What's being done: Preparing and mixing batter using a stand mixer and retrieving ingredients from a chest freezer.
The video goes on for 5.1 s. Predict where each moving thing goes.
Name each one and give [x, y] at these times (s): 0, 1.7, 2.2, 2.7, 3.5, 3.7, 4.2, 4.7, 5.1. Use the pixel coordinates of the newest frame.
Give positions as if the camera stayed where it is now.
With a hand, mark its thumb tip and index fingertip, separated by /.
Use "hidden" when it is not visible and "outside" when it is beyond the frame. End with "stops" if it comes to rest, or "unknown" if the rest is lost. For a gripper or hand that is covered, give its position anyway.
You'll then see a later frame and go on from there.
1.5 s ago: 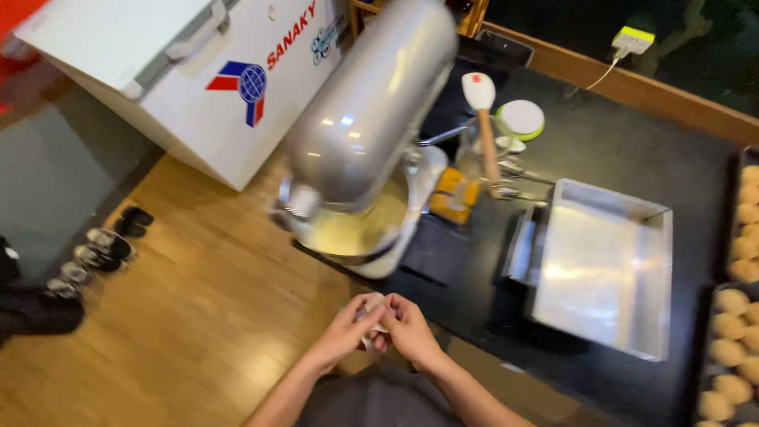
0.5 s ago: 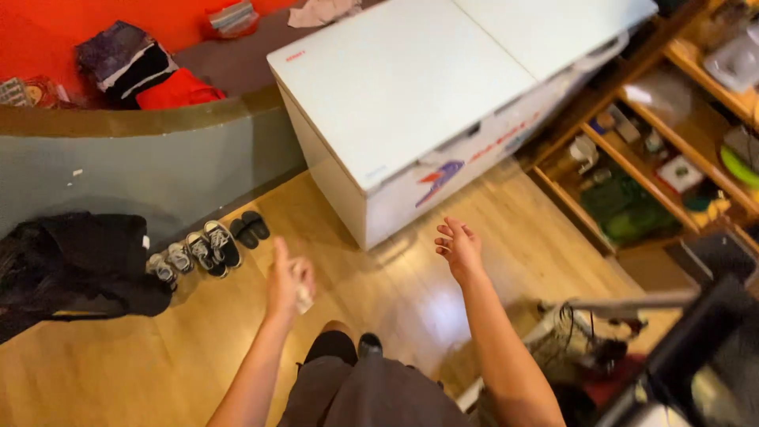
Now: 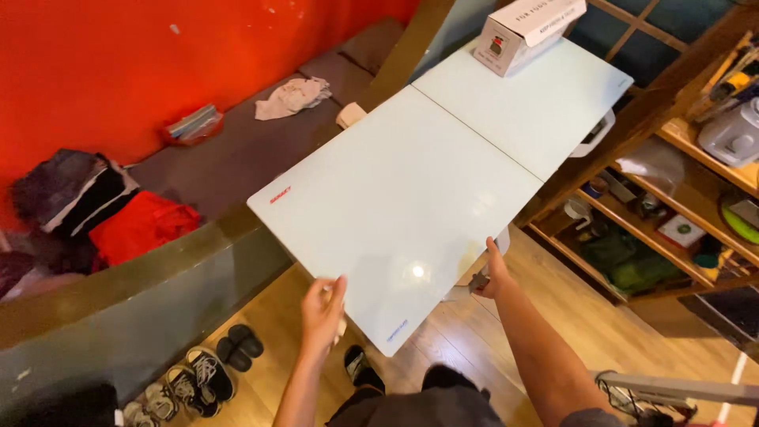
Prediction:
crumpled white paper tissue: [339, 325] hidden hidden hidden hidden hidden [648, 233] outside outside
white chest freezer lid: [395, 213] hidden hidden [404, 40] [423, 127] [458, 127] hidden hidden hidden
round steel bowl of yellow custard: hidden [429, 295] [428, 296] [444, 209] [619, 254] [654, 274] outside outside outside
right hand: [488, 238]/[480, 260] [441, 266]/[442, 259] [447, 271]/[440, 270] [482, 216]/[481, 221] [630, 301]/[627, 299] [656, 324]/[648, 321] [751, 340]/[741, 334] outside outside

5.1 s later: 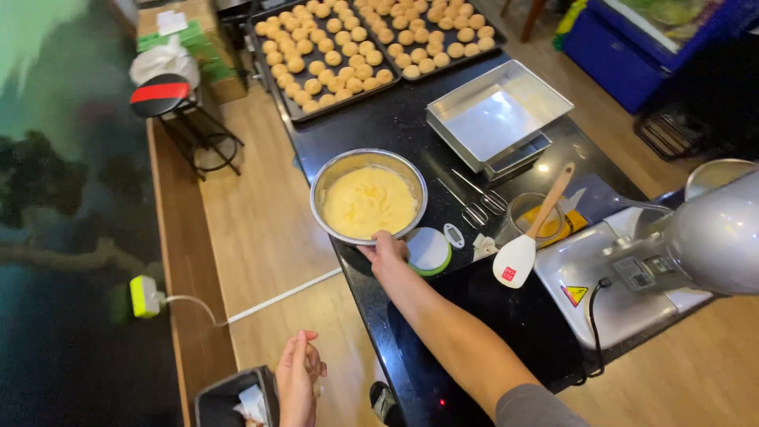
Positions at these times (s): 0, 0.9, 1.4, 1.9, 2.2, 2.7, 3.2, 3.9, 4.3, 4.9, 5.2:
crumpled white paper tissue: [317, 382] [515, 346] [680, 343] outside outside [728, 149] [640, 155] [619, 199] stops
round steel bowl of yellow custard: [368, 197] [507, 130] stops
left hand: [299, 336]/[314, 338] [512, 339]/[509, 333] [649, 321]/[652, 323] outside outside [701, 151]/[689, 158] [640, 169]/[631, 165] [702, 233]/[692, 243] [728, 316]/[719, 322] [751, 312]/[736, 314] [724, 292]/[709, 293]
right hand: [374, 233]/[377, 231] [526, 362]/[514, 358] [697, 323]/[677, 315] outside outside [713, 138]/[699, 150] [615, 160]/[614, 171] [605, 204]/[600, 203] [600, 200]/[591, 207] [589, 193]/[575, 201] [571, 198]/[569, 202]

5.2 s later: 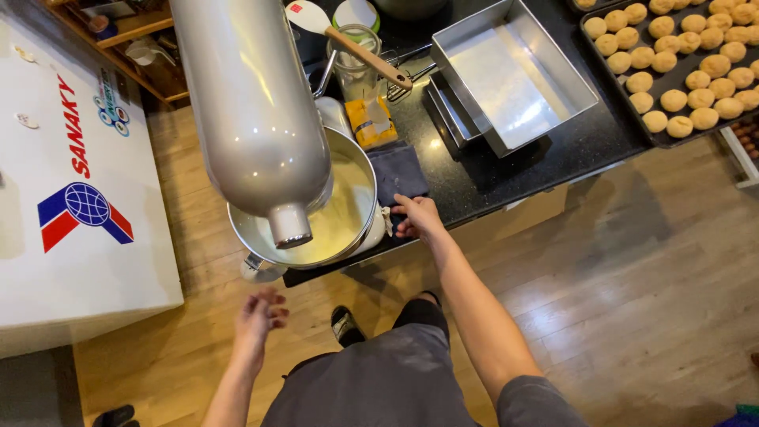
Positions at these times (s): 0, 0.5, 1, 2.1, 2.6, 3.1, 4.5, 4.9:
steel mixer bowl with handle: [304, 204] [304, 204] [304, 204] [303, 220] [305, 217] [304, 201] [307, 199] [313, 197]
left hand: [269, 298]/[275, 293] [427, 243]/[423, 238] [362, 280]/[361, 277] [208, 280]/[233, 254] [169, 248]/[212, 197] [179, 231]/[221, 186] [187, 225]/[226, 184] [195, 220]/[230, 183]
right hand: [398, 196]/[400, 208] [416, 186]/[419, 186] [382, 157]/[387, 145] [365, 163]/[345, 157] [363, 145]/[331, 147] [365, 134]/[331, 138] [361, 134]/[336, 137] [368, 134]/[341, 136]

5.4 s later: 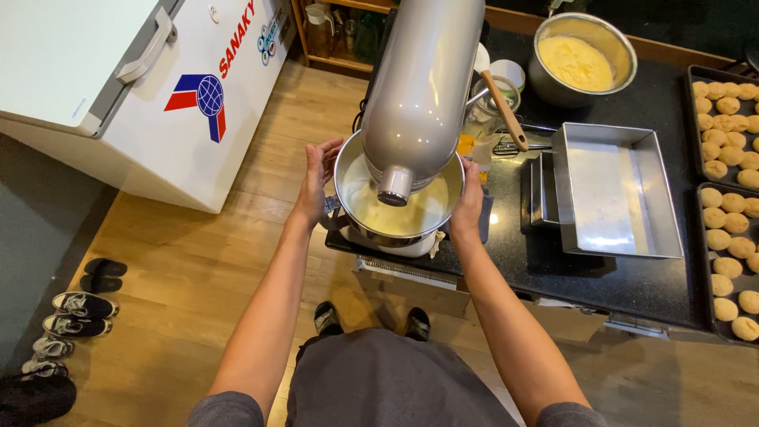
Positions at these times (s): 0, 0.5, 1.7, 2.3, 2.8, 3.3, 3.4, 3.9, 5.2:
steel mixer bowl with handle: [397, 190] [398, 188] [393, 188] [386, 176] [414, 166] [420, 198] [410, 194] stops
left hand: [306, 148]/[340, 139] [312, 148]/[342, 141] [314, 144]/[345, 148] [323, 137]/[338, 140] [345, 166]/[350, 168] [355, 202]/[361, 208] [358, 215]/[363, 221] [369, 225]/[363, 228] [365, 226]/[365, 225]
right hand: [477, 166]/[451, 155] [477, 165]/[452, 155] [485, 175]/[459, 164] [472, 201]/[462, 196] [455, 208]/[472, 201] [458, 248]/[473, 242] [457, 248]/[472, 242] [457, 245]/[472, 239] [454, 243]/[472, 237]

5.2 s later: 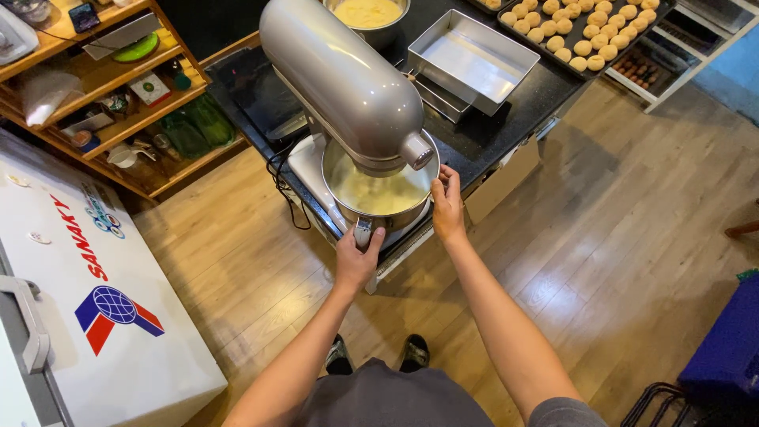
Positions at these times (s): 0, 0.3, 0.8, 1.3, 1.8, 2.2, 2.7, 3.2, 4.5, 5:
left hand: [382, 229]/[377, 232] [381, 229]/[377, 232] [378, 229]/[377, 234] [379, 232]/[378, 236] [380, 231]/[376, 242] [379, 232]/[377, 239] [379, 233]/[377, 238] [380, 231]/[375, 237] [317, 179]/[311, 168] [314, 179]/[309, 168]
right hand: [436, 179]/[437, 166] [435, 180]/[438, 167] [436, 179]/[439, 167] [436, 182]/[438, 170] [436, 181]/[439, 169] [437, 182]/[439, 169] [437, 182]/[438, 169] [435, 180]/[436, 168] [420, 182]/[422, 172] [421, 182]/[424, 172]

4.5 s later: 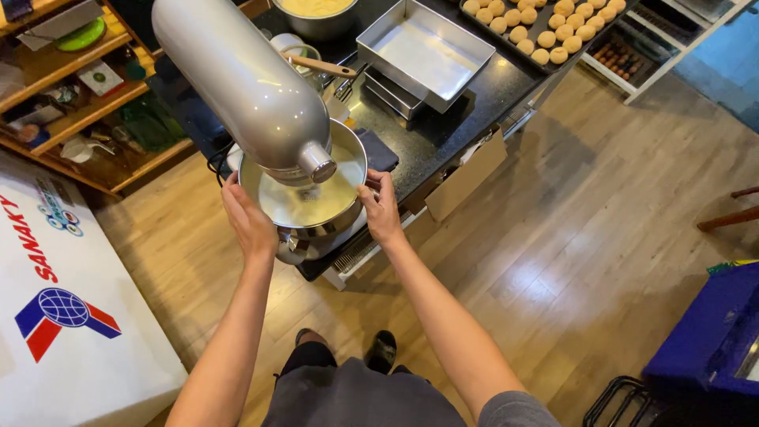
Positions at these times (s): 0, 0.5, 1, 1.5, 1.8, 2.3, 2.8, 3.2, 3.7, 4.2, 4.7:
left hand: [234, 186]/[237, 173] [230, 186]/[235, 173] [229, 190]/[239, 176] [227, 193]/[237, 177] [224, 197]/[234, 174] [225, 196]/[234, 173] [230, 194]/[234, 174] [234, 190]/[239, 175] [229, 194]/[232, 187] [257, 223]/[265, 230] [245, 226]/[258, 228]
right hand: [359, 185]/[365, 174] [360, 185]/[367, 173] [363, 188]/[369, 176] [365, 188]/[370, 175] [365, 189]/[370, 176] [365, 189]/[369, 175] [370, 186]/[372, 171] [375, 184]/[375, 169] [373, 184]/[377, 168] [358, 179]/[367, 168] [360, 187]/[363, 158]

